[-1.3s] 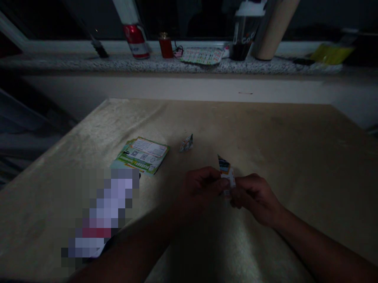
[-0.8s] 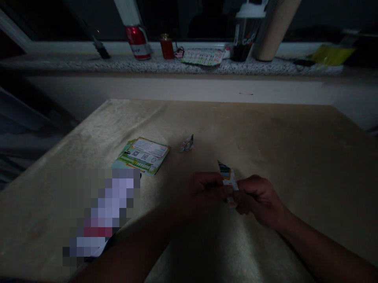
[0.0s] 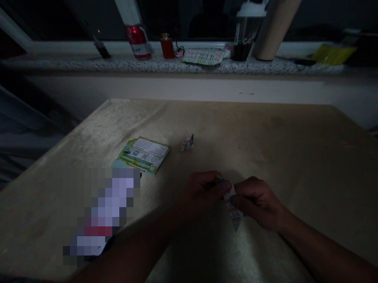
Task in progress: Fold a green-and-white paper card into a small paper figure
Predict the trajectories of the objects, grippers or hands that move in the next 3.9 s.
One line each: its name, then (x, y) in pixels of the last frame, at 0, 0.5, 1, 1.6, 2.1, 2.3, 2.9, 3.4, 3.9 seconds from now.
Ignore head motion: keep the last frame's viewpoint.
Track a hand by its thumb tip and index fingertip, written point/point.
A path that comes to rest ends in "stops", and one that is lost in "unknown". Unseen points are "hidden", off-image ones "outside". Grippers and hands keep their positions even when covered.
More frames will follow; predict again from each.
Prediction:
small folded paper figure: (232, 203) (235, 207) (226, 184) (225, 174) (221, 179) (221, 179) (223, 178) (222, 181) (220, 182)
left hand: (233, 185)/(224, 197) (225, 174)/(221, 199) (227, 176)/(229, 177) (223, 182)/(225, 171) (219, 175)/(221, 185) (220, 175)/(222, 184) (223, 177)/(226, 180) (227, 175)/(230, 180) (223, 175)/(230, 182)
right hand: (230, 199)/(246, 215) (230, 199)/(234, 218) (229, 187)/(227, 200) (226, 179)/(227, 193) (225, 177)/(228, 186) (226, 177)/(230, 188) (226, 176)/(232, 190) (228, 181)/(231, 192) (231, 181)/(223, 179)

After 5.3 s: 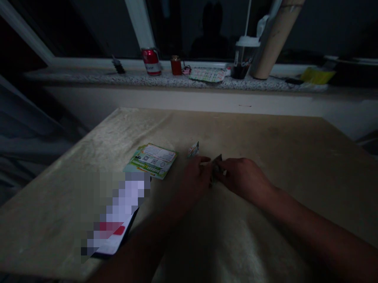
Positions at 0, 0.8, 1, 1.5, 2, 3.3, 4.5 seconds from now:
small folded paper figure: (217, 168) (204, 153) stops
green-and-white paper card: (154, 160) (154, 160) (154, 160) (163, 160) (166, 161) (230, 197) (220, 198)
left hand: (212, 163)/(212, 162) (182, 156)/(183, 157) (174, 155)/(175, 156) (147, 159)/(150, 162) (142, 161)/(146, 164) (232, 188)/(229, 192) (222, 185)/(221, 187)
right hand: (217, 172)/(218, 173) (207, 157)/(208, 150) (209, 152)/(210, 150) (169, 174)/(166, 172) (172, 170)/(175, 172) (246, 199)/(238, 190) (240, 192)/(236, 177)

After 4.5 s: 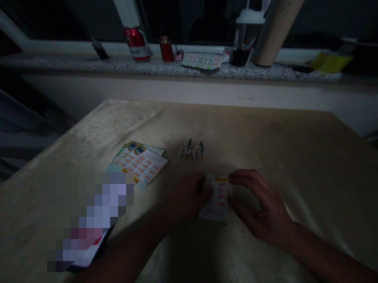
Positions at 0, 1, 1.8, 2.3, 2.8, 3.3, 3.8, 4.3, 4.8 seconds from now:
green-and-white paper card: (214, 198) (213, 202) (209, 213) (214, 188) (210, 182) (211, 180) (215, 186) stops
left hand: (214, 188)/(213, 189) (208, 184)/(209, 191) (217, 197)/(222, 185) (208, 214)/(217, 201) (208, 217)/(216, 198) (222, 222)/(219, 195) (229, 225)/(223, 196) stops
right hand: (233, 199)/(228, 182) (222, 213)/(214, 198) (223, 227)/(216, 217) (220, 213)/(213, 209) (226, 206)/(215, 200) (225, 206)/(215, 196) (237, 186)/(230, 174) (235, 184)/(228, 175) (234, 184)/(228, 175)

